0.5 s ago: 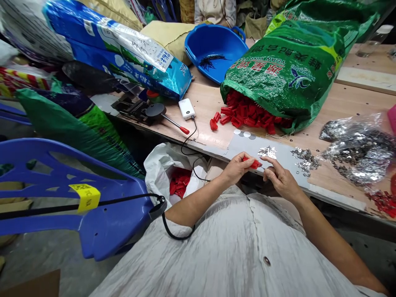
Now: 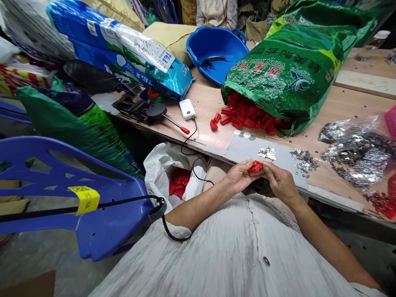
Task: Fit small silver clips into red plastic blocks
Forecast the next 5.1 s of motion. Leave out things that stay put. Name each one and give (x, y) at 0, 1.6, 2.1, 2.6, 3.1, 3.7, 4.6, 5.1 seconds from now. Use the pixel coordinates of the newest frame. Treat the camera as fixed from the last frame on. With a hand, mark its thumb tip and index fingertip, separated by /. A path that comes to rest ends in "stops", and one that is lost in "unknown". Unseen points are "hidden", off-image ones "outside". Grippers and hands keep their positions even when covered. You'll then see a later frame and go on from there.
red plastic block: (213, 125) (214, 122) (242, 165) (244, 166) (249, 165) (254, 168) (257, 177) (258, 180)
small silver clip: hidden hidden hidden (274, 167) (262, 166) (261, 169) hidden hidden
small yellow-handled pick tool: hidden hidden hidden (286, 163) (278, 167) (276, 169) (273, 172) (271, 176)
left hand: (254, 160)/(257, 163) (219, 130)/(214, 117) (249, 174)/(250, 155) (243, 162)/(248, 156) (256, 170)/(251, 159) (261, 176)/(258, 165) (264, 185)/(262, 174) (260, 189)/(256, 176)
right hand: (265, 169)/(258, 163) (298, 161)/(302, 160) unknown

